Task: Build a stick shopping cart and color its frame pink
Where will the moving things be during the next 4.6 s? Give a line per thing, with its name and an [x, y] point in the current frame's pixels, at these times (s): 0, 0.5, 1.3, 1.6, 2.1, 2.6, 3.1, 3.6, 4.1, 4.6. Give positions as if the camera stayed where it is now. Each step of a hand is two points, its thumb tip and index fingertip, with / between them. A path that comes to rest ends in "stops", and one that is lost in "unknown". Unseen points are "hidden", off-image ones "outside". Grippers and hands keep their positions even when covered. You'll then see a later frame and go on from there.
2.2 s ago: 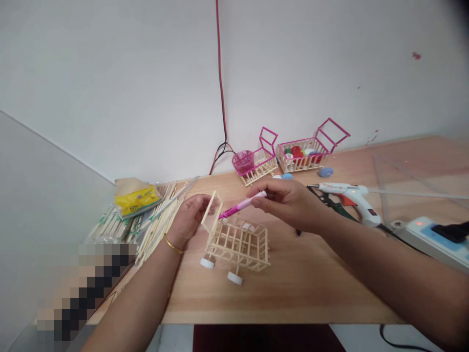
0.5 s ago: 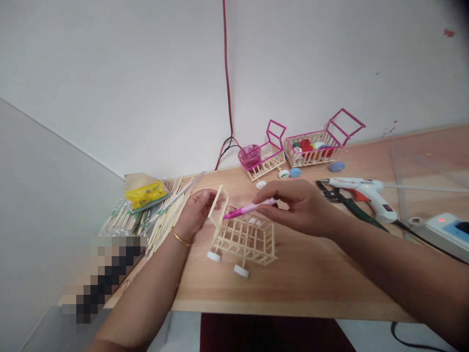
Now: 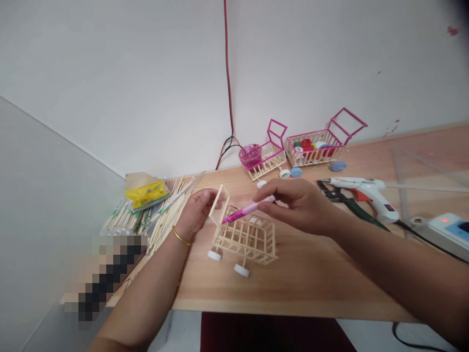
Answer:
pink and white paintbrush: [248, 209] [251, 204] [251, 205] [249, 207] [251, 198] [251, 197] [251, 200] [249, 208] [249, 205] [248, 209]
right hand: [259, 205]/[256, 204] [260, 201]/[257, 202] [261, 200]/[258, 201] [260, 201]/[257, 201] [261, 195]/[258, 196] [262, 193]/[259, 194] [260, 197]/[258, 198] [259, 204]/[256, 204] [258, 202]/[256, 203] [257, 206]/[254, 206]

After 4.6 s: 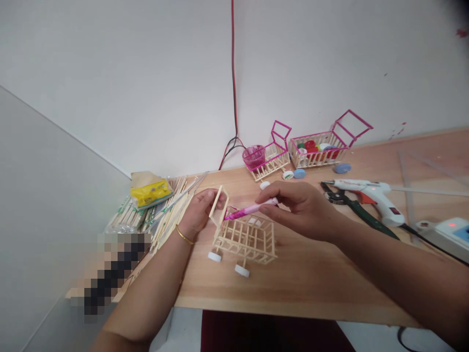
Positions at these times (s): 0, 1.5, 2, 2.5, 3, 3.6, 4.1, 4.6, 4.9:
pink and white paintbrush: [251, 209] [248, 215] [270, 171] [254, 143] [252, 150] [284, 157] [254, 206] stops
left hand: [217, 194]/[223, 195] [215, 192]/[222, 195] [213, 191]/[220, 195] [206, 187]/[213, 193] [207, 188]/[214, 194] [210, 188]/[215, 193] [214, 191]/[216, 193] stops
right hand: [260, 206]/[258, 207] [258, 212]/[255, 211] [284, 165]/[281, 164] [251, 141]/[251, 143] [250, 148]/[253, 151] [299, 156]/[298, 158] [266, 209]/[266, 207] stops

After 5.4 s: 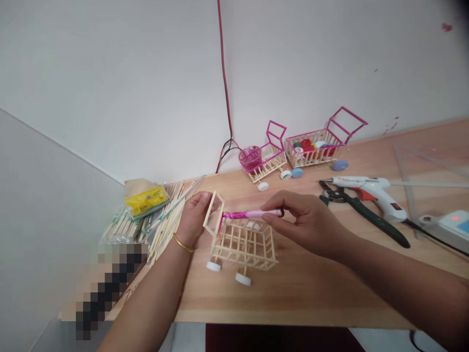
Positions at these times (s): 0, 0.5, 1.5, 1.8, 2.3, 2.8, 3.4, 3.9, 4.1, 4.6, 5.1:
pink and white paintbrush: [252, 214] [253, 208] [252, 225] [252, 221] [251, 233] [252, 232] [252, 228] [253, 221] [253, 215] [249, 238] [249, 235]
right hand: [265, 215]/[264, 215] [266, 210]/[263, 208] [265, 226]/[265, 226] [265, 223]/[266, 224] [267, 234]/[264, 231] [267, 233]/[265, 232] [265, 230]/[263, 229] [268, 223]/[266, 222] [266, 218]/[264, 215] [262, 242]/[259, 236] [263, 236]/[261, 233]

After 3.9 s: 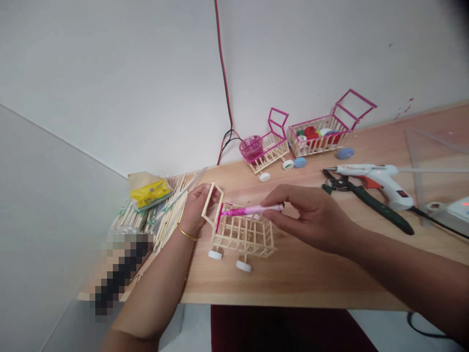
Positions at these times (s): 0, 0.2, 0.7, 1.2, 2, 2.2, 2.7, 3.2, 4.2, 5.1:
pink and white paintbrush: [252, 210] [252, 204] [248, 226] [248, 223] [249, 210] [250, 201] [250, 200] [248, 200] [249, 199] [260, 185]
right hand: [267, 212]/[265, 211] [265, 207]/[263, 204] [261, 230]/[258, 224] [262, 224]/[260, 221] [263, 211]/[260, 209] [263, 202]/[261, 200] [264, 200]/[261, 199] [262, 201]/[259, 199] [264, 199]/[262, 198] [273, 185]/[273, 182]

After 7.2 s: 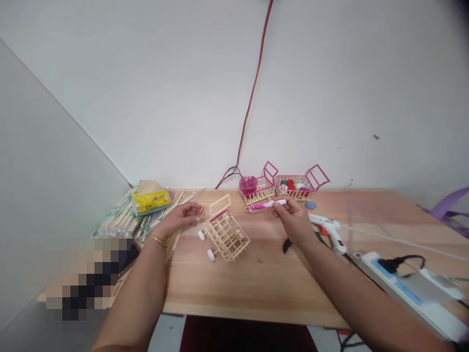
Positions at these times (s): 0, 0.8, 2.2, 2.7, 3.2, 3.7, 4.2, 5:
pink and white paintbrush: [267, 204] [250, 180] [261, 205] [257, 203] [258, 211] [256, 207] [259, 216] [260, 214]
left hand: [202, 221]/[203, 210] [206, 238]/[210, 227] [219, 240]/[212, 197] unknown
right hand: [275, 202]/[274, 201] [250, 179]/[253, 181] [269, 201]/[268, 201] [265, 200]/[263, 200] [265, 206]/[264, 207] [263, 204]/[262, 203] [265, 214]/[263, 213] [267, 212]/[263, 210]

